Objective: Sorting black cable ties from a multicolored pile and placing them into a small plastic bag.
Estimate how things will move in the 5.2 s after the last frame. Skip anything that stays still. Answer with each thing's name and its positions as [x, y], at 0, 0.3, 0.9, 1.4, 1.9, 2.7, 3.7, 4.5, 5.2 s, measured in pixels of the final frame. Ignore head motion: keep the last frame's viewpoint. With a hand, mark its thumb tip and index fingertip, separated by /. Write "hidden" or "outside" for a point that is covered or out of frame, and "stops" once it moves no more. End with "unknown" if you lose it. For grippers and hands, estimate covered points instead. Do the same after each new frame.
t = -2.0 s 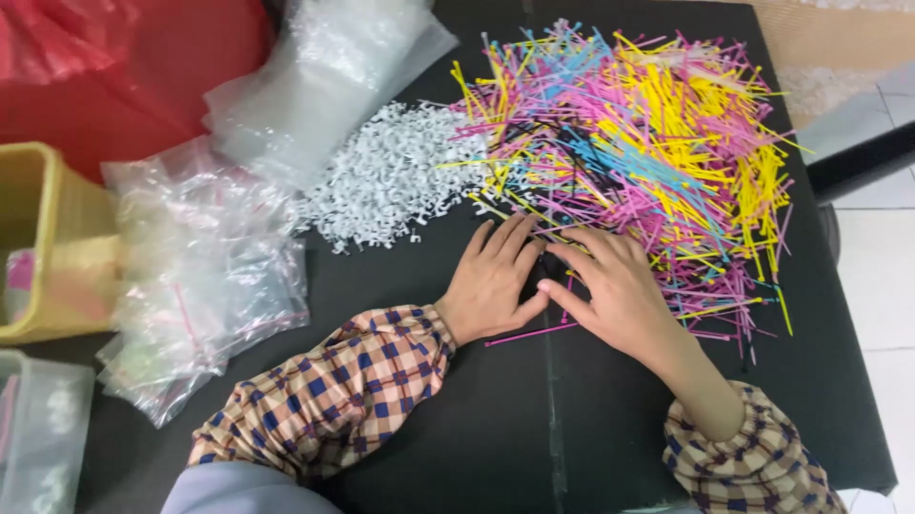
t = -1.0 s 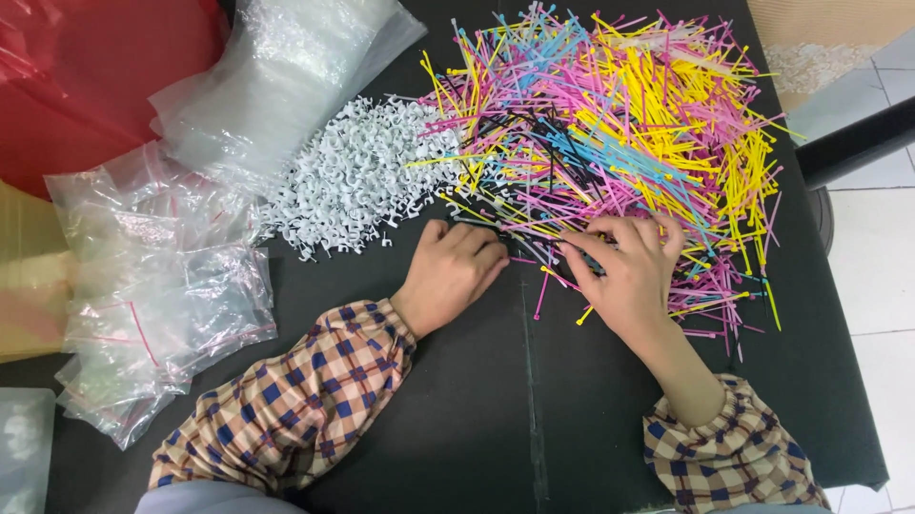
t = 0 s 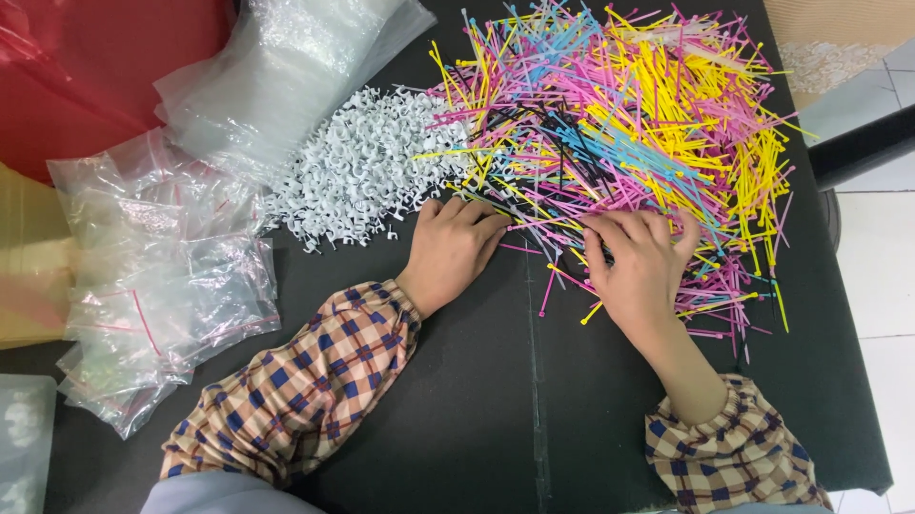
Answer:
bunch of black cable ties: hidden hidden hidden [536, 219] [468, 313] [381, 338] [414, 327] stops
left hand: [500, 229]/[503, 218] [505, 220]/[505, 212] [515, 215]/[507, 209] [508, 211]/[492, 204] [451, 319]/[451, 323] [362, 340]/[362, 328] [453, 199]/[459, 201] [459, 204]/[462, 200] [423, 176]/[432, 180]
right hand: [586, 223]/[589, 216] [587, 226]/[587, 223] [568, 236]/[566, 232] [575, 235]/[573, 229] [494, 320]/[487, 317] [421, 330]/[411, 315] [529, 224]/[528, 216] [536, 210]/[540, 186] [543, 215]/[547, 206]

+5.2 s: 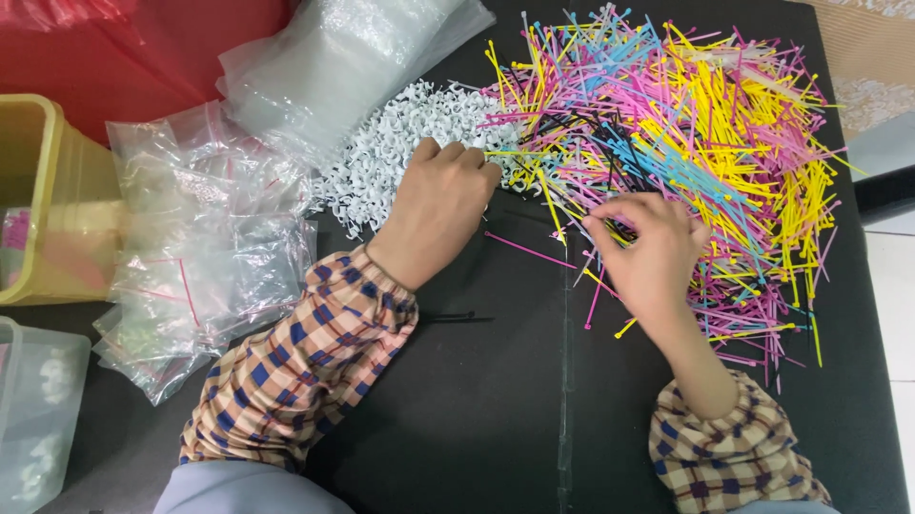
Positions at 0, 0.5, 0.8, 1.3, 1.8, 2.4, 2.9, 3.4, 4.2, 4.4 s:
bunch of black cable ties: [449, 317] [449, 317] [449, 317] [435, 323] [447, 317] [468, 318] stops
left hand: [479, 172]/[488, 176] [484, 237]/[493, 223] [446, 309]/[446, 299] [415, 341]/[408, 304] [405, 327]/[406, 312] [437, 321]/[434, 303] [520, 204]/[525, 208] [524, 202]/[529, 193] [413, 305]/[411, 307] [402, 308]/[397, 304]
right hand: [589, 222]/[596, 213] [598, 219]/[607, 215] [488, 318]/[483, 315] [453, 327]/[452, 305] [473, 322]/[469, 299] [495, 301]/[493, 281] [578, 238]/[580, 230] [608, 226]/[612, 218] [516, 304]/[511, 295] [495, 313]/[492, 303]

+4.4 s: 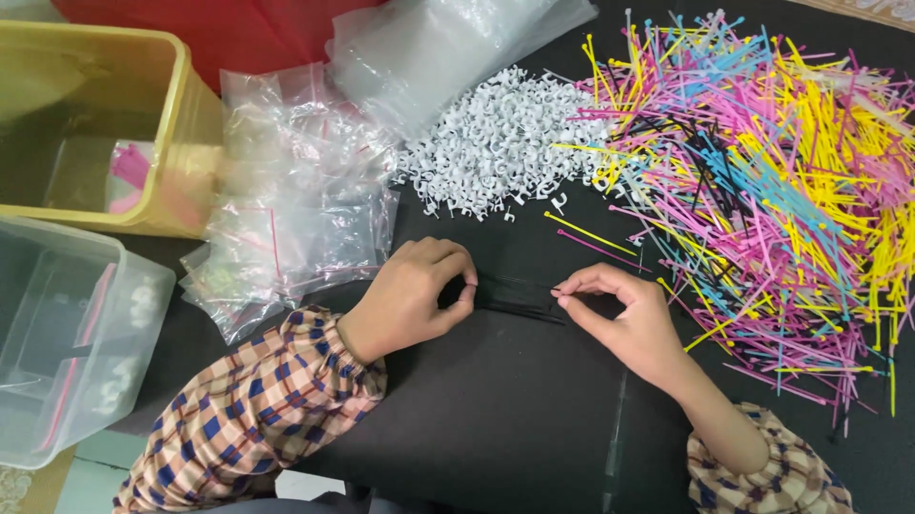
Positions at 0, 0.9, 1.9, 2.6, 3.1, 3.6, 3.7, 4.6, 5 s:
bunch of black cable ties: [512, 307] [519, 302] hidden [568, 310] [534, 306] [511, 311] [516, 311] hidden hidden
left hand: [474, 287]/[468, 283] [498, 306]/[496, 280] [714, 166]/[708, 175] [697, 209]/[707, 198] [526, 300]/[525, 292] [512, 327]/[510, 287] [509, 314]/[506, 293] [683, 160]/[686, 170] [683, 157]/[693, 150]
right hand: [561, 305]/[560, 295] [553, 298]/[551, 279] [721, 198]/[730, 198] [712, 226]/[705, 205] [554, 308]/[538, 288] [521, 325]/[520, 290] [522, 323]/[521, 295] [705, 206]/[724, 202] [720, 198]/[727, 200]

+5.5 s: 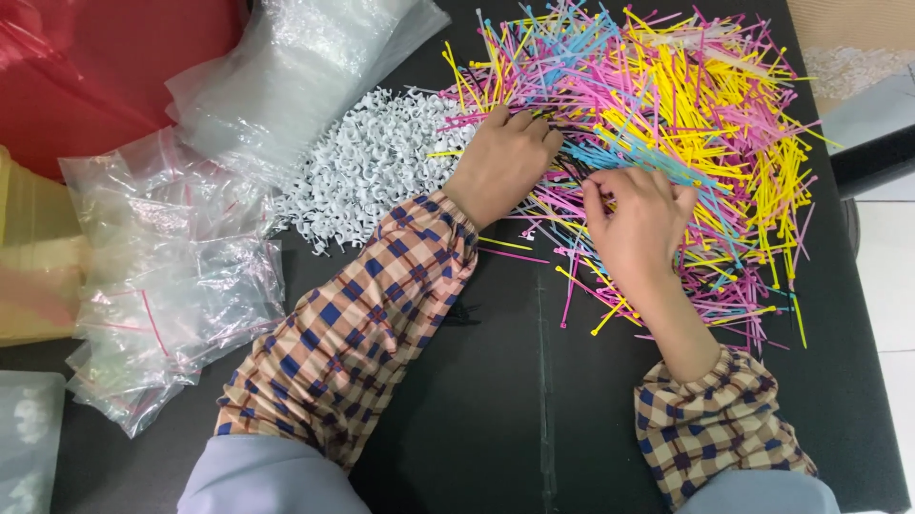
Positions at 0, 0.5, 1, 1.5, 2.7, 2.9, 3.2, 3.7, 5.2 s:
bunch of black cable ties: [457, 317] [457, 317] [457, 317] [429, 319] hidden hidden [440, 324] [440, 324] [425, 323]
left hand: [537, 140]/[542, 142] [479, 187]/[476, 177] [385, 311]/[383, 300] [396, 351]/[381, 308] [519, 193]/[527, 206] [521, 192]/[530, 199] [515, 169]/[527, 172] [448, 183]/[457, 186] [392, 342]/[384, 313]
right hand: [589, 178]/[598, 182] [644, 200]/[647, 201] [473, 284]/[461, 285] [421, 349]/[417, 312] [581, 202]/[588, 195] [584, 198]/[587, 195] [587, 194]/[586, 187] [571, 229]/[567, 220] [432, 331]/[425, 308]

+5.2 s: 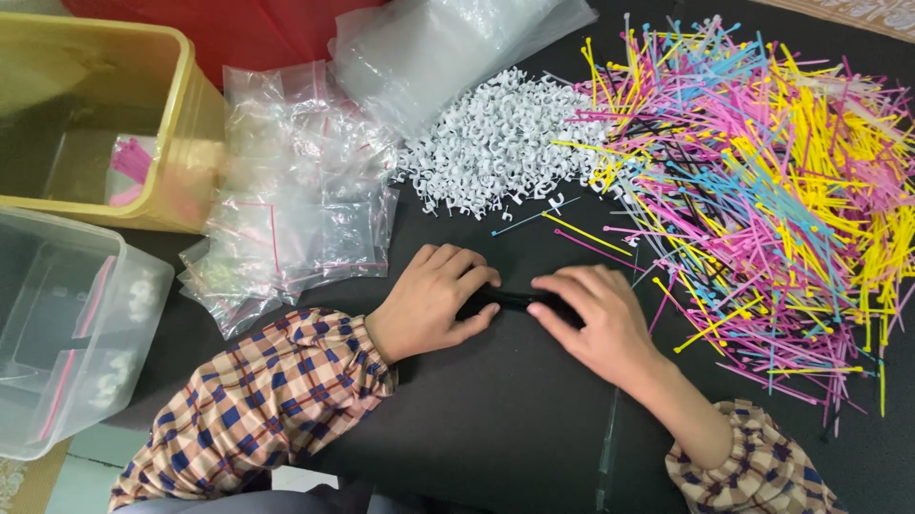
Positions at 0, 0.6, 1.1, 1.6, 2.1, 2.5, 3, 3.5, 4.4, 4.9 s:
bunch of black cable ties: [512, 300] [537, 311] [537, 311] [537, 311] [537, 311] [537, 311] [537, 311] [537, 311] [519, 300] [542, 308]
left hand: [496, 307]/[492, 278] [656, 208]/[659, 184] [674, 174]/[685, 176] [719, 156]/[703, 167] [699, 173]/[699, 174] [695, 177]/[700, 166] [686, 167]/[710, 142] [568, 258]/[566, 240] [506, 306]/[500, 288] [618, 232]/[620, 211]
right hand: [534, 306]/[533, 282] [745, 224]/[747, 213] [692, 206]/[701, 204] [718, 208]/[724, 202] [747, 201]/[747, 198] [747, 206]/[749, 202] [741, 204]/[746, 195] [598, 270]/[596, 262] [544, 304]/[534, 284] [674, 228]/[672, 212]

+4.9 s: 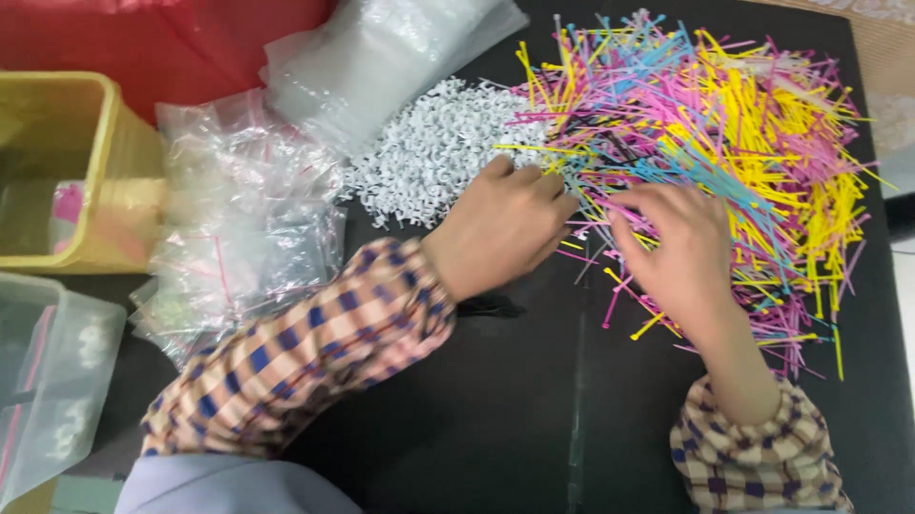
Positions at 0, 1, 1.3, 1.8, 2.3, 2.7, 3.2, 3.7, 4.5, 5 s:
bunch of black cable ties: [486, 306] [486, 306] [486, 306] [462, 305] [457, 312] [458, 306] stops
small clear plastic bag: hidden hidden hidden hidden hidden hidden hidden [383, 14] [335, 6] [459, 187]
left hand: [557, 227]/[555, 207] [581, 160]/[594, 172] [578, 181]/[578, 189] [435, 306]/[441, 289] [450, 332]/[454, 270] [445, 321]/[445, 275] [402, 256]/[393, 217] [333, 99]/[327, 86] [309, 67]/[295, 61] [418, 258]/[410, 253]
right hand: [613, 218]/[609, 202] [640, 182]/[644, 153] [648, 199]/[645, 180] [491, 309]/[483, 300] [465, 326]/[454, 277] [457, 324]/[451, 287] [440, 259]/[438, 230] [362, 104]/[366, 75] [347, 67]/[329, 56] [464, 250]/[450, 224]

